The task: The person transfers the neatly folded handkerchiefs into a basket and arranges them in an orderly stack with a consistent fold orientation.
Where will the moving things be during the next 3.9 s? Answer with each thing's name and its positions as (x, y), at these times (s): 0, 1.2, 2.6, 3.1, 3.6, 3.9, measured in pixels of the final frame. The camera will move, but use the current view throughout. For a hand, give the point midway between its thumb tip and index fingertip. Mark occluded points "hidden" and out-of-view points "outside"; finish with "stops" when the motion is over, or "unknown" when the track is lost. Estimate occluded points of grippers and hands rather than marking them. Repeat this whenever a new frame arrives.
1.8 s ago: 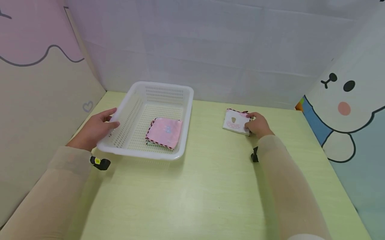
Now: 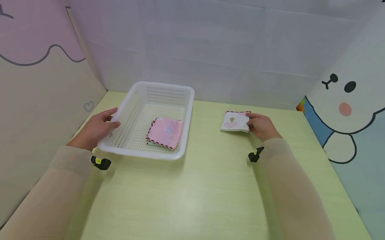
folded white and pink handkerchief with striped trim: (236, 122) (229, 116) (205, 109) (191, 107) (184, 105) (178, 106)
right hand: (245, 118) (238, 111) (215, 103) (201, 100) (193, 98) (187, 99)

